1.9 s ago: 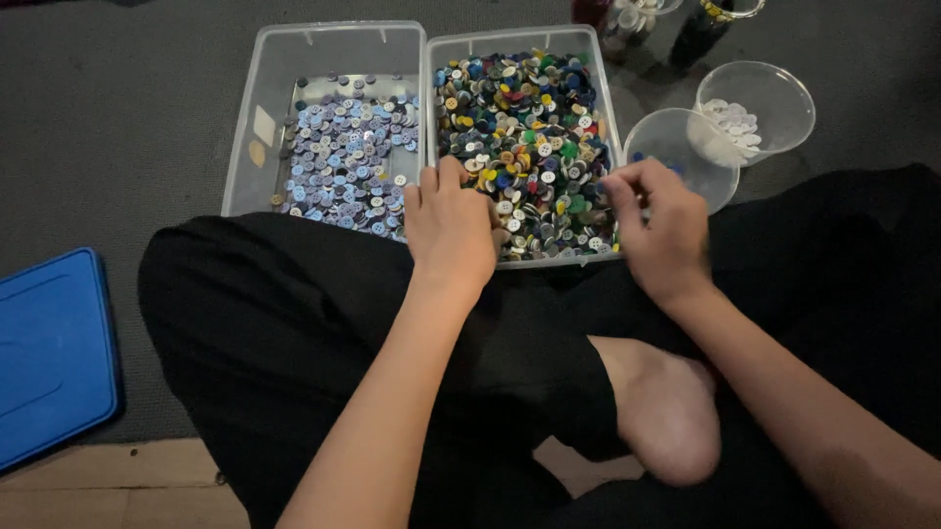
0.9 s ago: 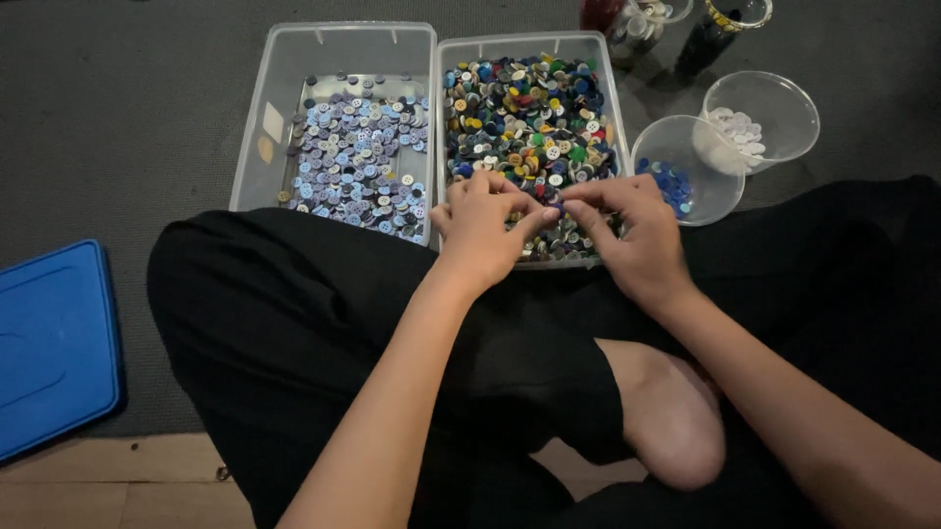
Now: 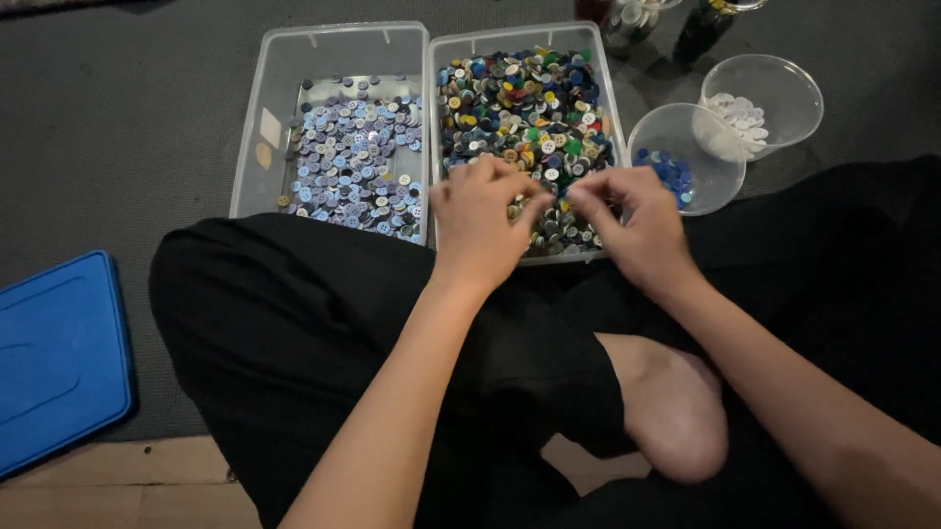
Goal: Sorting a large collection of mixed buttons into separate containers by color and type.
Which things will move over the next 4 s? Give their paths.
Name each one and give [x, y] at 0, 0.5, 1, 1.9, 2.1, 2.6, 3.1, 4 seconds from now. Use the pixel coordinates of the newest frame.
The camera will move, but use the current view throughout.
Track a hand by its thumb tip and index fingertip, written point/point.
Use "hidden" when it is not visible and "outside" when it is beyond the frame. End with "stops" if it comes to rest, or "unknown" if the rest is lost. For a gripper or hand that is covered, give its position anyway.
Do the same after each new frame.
small blue button: hidden hidden hidden [559, 193] [568, 197] [577, 183] hidden hidden
left hand: [547, 199]/[535, 205] [508, 181]/[498, 179] [489, 183]/[493, 182] [558, 197]/[566, 186] [560, 204]/[568, 190] [550, 197]/[554, 178] [493, 219]/[508, 193] [515, 212]/[521, 207]
right hand: [567, 196]/[573, 194] [627, 162]/[650, 132] [621, 159]/[621, 172] [566, 193]/[565, 175] [575, 196]/[576, 189] [586, 185]/[585, 190] [668, 166]/[694, 126] [598, 225]/[604, 221]

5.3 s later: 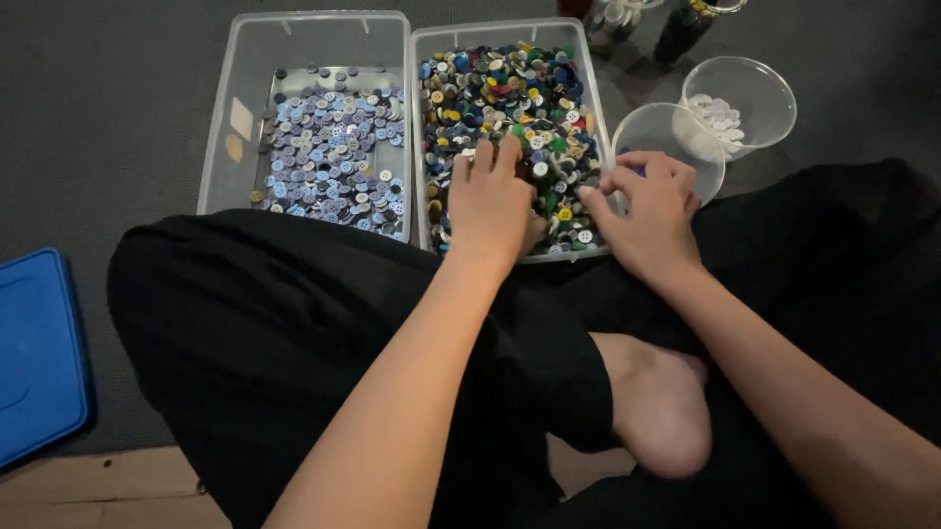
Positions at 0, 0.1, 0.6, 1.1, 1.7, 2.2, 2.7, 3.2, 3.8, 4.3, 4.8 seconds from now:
left hand: [539, 219]/[518, 211] [535, 216]/[515, 208] [509, 177]/[509, 199] [486, 184]/[481, 165] [439, 211]/[428, 211] [471, 237]/[463, 235] [479, 224]/[465, 235] [489, 194]/[477, 211] [495, 240]/[476, 239] [496, 239]/[478, 234] [488, 228]/[478, 230]
right hand: [588, 190]/[603, 203] [589, 187]/[606, 194] [610, 167]/[617, 169] [670, 146]/[677, 158] [547, 224]/[546, 211] [552, 231]/[548, 224] [542, 235]/[557, 228] [633, 144]/[655, 124] [546, 208]/[545, 198] [543, 213]/[541, 199] [551, 210]/[545, 197]

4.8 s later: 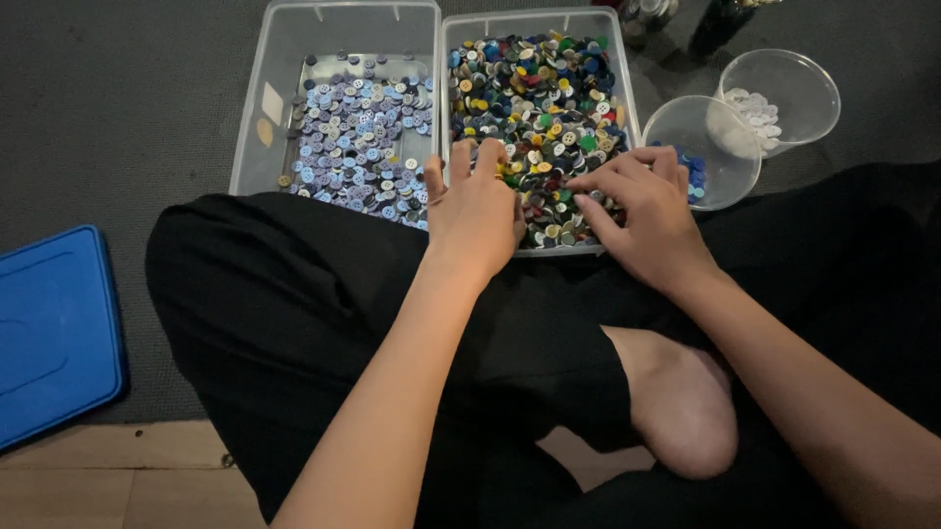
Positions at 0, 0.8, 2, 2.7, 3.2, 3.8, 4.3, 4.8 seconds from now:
left hand: [515, 218]/[504, 220] [480, 178]/[485, 173] [475, 195]/[486, 193] [506, 207]/[508, 208] [453, 196]/[463, 189] [470, 178]/[463, 177] [516, 164]/[504, 172] [542, 170]/[534, 214]
right hand: [580, 201]/[575, 188] [648, 138]/[668, 145] [565, 206]/[560, 198] [547, 214]/[549, 221] [560, 208]/[554, 204] [562, 208]/[558, 202] [571, 196]/[562, 183] [566, 201]/[569, 170]

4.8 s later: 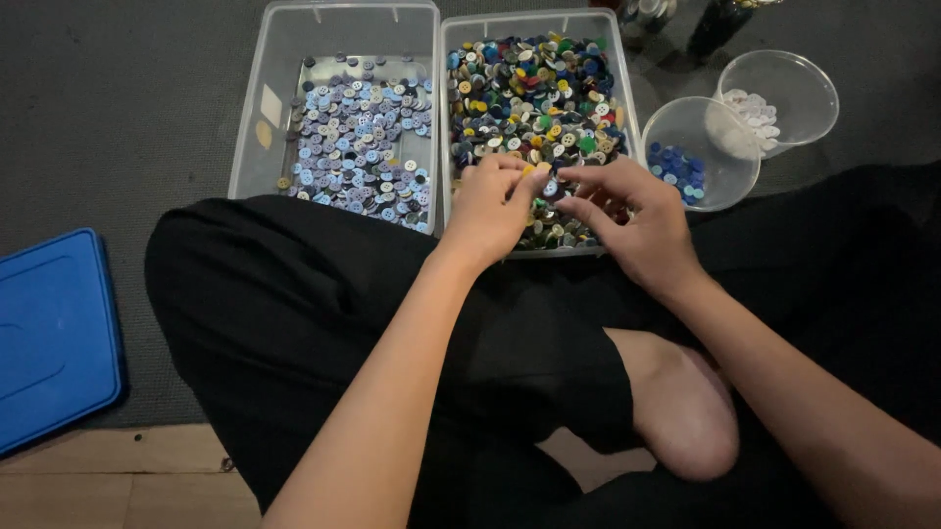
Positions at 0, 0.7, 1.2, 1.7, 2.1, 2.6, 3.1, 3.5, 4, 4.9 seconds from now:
pale blue button: [550, 187] [566, 197] [618, 164] [674, 128] hidden hidden hidden hidden hidden hidden
left hand: [541, 170]/[534, 214] [556, 195]/[553, 221] [547, 168]/[545, 182] [527, 174]/[528, 182] [514, 197]/[515, 166] [527, 190]/[525, 166] [477, 180]/[472, 166] [473, 189]/[480, 186] [495, 148]/[484, 131] [574, 134]/[557, 171]
right hand: [566, 201]/[568, 170] [572, 202]/[570, 187] [612, 157]/[614, 171] [687, 132]/[673, 138] [562, 124]/[547, 105] [591, 201]/[576, 186] [597, 193]/[584, 186] [605, 186]/[595, 177] [586, 201]/[585, 196] [577, 179]/[576, 162]

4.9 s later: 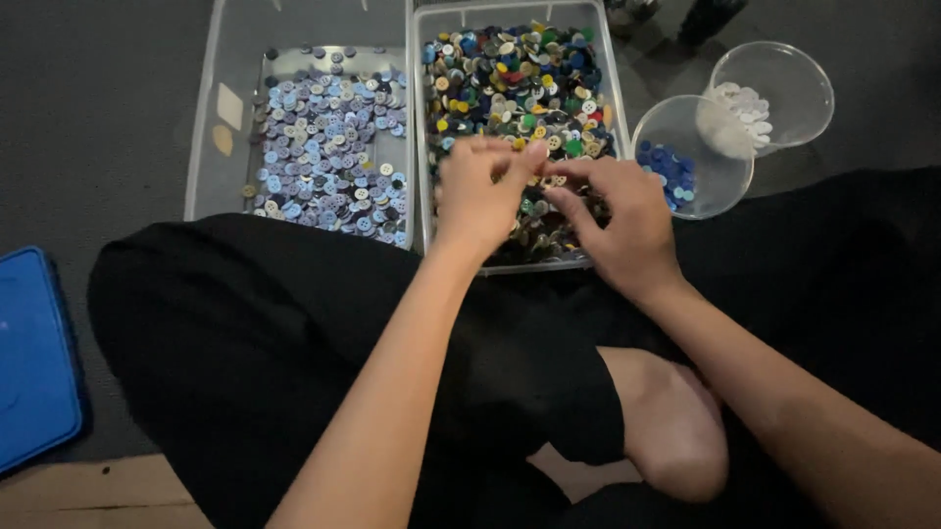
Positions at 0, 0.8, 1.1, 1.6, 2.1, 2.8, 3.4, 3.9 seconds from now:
light blue button: hidden [557, 200] [610, 168] hidden hidden hidden hidden hidden
left hand: [550, 141]/[534, 178] [443, 155]/[443, 139] [436, 158]/[440, 157] [528, 203]/[515, 196] [538, 204]/[521, 172] [539, 185]/[532, 182] [542, 181]/[523, 187] [468, 184]/[475, 154]
right hand: [553, 191]/[551, 172] [558, 201]/[555, 204] [615, 163]/[613, 179] [560, 195]/[566, 172] [660, 139]/[672, 156] [574, 189]/[576, 170] [572, 179]/[573, 175] [606, 167]/[609, 169]

